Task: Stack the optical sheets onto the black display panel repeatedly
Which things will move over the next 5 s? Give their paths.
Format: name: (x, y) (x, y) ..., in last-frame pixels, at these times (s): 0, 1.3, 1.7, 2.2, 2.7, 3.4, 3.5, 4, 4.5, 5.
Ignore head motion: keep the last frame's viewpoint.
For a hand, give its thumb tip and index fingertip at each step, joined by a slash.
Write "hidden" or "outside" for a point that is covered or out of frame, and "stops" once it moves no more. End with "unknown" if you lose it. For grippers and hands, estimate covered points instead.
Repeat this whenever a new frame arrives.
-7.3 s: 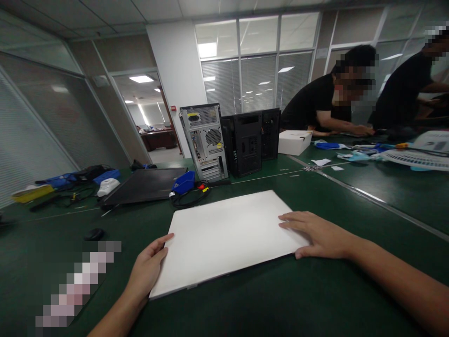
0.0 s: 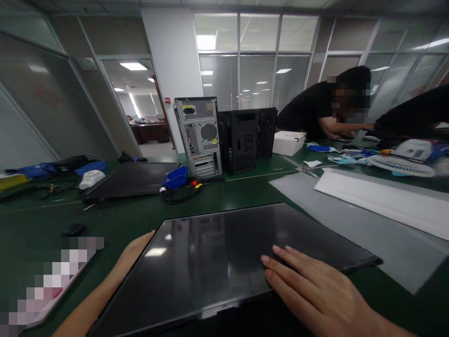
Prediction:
black display panel: (235, 257) (227, 242) (219, 243) (222, 245) (223, 243) (226, 238) stops
glossy silver optical sheet: (354, 225) (325, 213) (234, 229) (222, 233) (222, 241) (226, 235) (227, 236) (227, 236) (227, 237) (219, 239)
translucent optical sheet: hidden hidden hidden hidden hidden hidden hidden (358, 210) (356, 209) (294, 229)
frosted diffuser sheet: hidden hidden hidden hidden hidden hidden hidden (361, 210) (356, 208) (333, 208)
right hand: (292, 296)/(268, 276) (298, 206)/(297, 194) (272, 240)/(262, 223) (272, 249)/(263, 244) (275, 247)/(263, 231) (331, 201)/(335, 190) (340, 203)/(340, 198) (322, 203)/(328, 195) (315, 204)/(315, 195) (269, 245)/(261, 223)

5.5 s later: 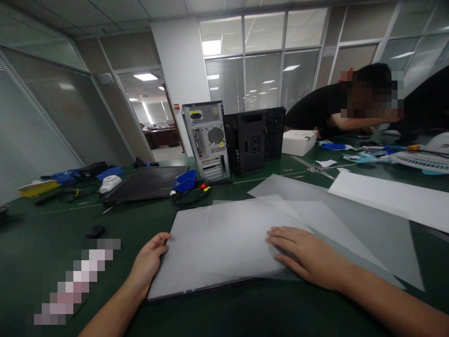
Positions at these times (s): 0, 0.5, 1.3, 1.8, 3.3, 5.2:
white reflector sheet: (394, 197) (394, 197) (394, 197) (394, 197) (394, 197) (405, 212)
translucent optical sheet: (270, 237) (252, 238) (235, 245) (235, 245) hidden hidden
translucent optical sheet: (319, 239) (283, 239) (242, 245) (236, 245) hidden hidden
frosted diffuser sheet: (344, 217) (344, 217) (344, 217) (338, 214) (233, 246) (234, 246)
left hand: (171, 247)/(170, 237) (171, 247)/(171, 236) (172, 250)/(174, 227) (171, 251)/(175, 229) stops
right hand: (282, 257)/(269, 241) (278, 262)/(268, 238) (283, 254)/(269, 232) (305, 223)/(301, 216) (286, 240)/(281, 224) (349, 197)/(351, 196)

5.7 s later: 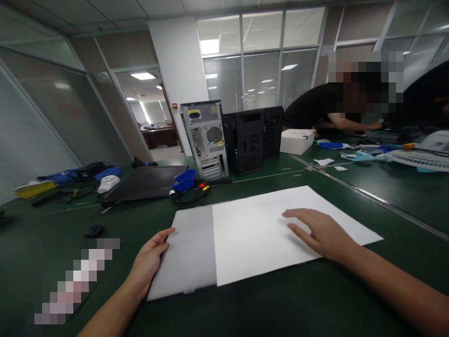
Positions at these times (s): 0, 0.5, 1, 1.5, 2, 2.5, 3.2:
white reflector sheet: (284, 229) (240, 234) (229, 238) (229, 234) (229, 236) (228, 240) (229, 240)
frosted diffuser sheet: (200, 248) (165, 265) hidden hidden hidden hidden hidden
right hand: (293, 229)/(284, 215) (290, 228)/(288, 215) (288, 234)/(280, 220) (287, 233)/(281, 218) (288, 236)/(280, 219) (288, 238)/(279, 221) (283, 284)/(261, 252)

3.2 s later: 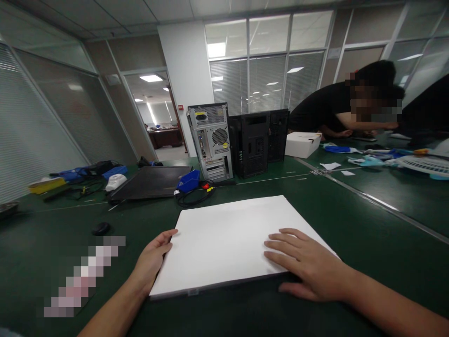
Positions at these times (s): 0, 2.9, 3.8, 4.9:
black display panel: hidden hidden (243, 263) (248, 252)
glossy silver optical sheet: hidden (312, 226) (264, 223) (248, 251)
white reflector sheet: (235, 242) (392, 201) stops
left hand: (176, 246)/(177, 232) (170, 233)/(181, 226) (176, 238)/(179, 229) (181, 239)/(180, 231)

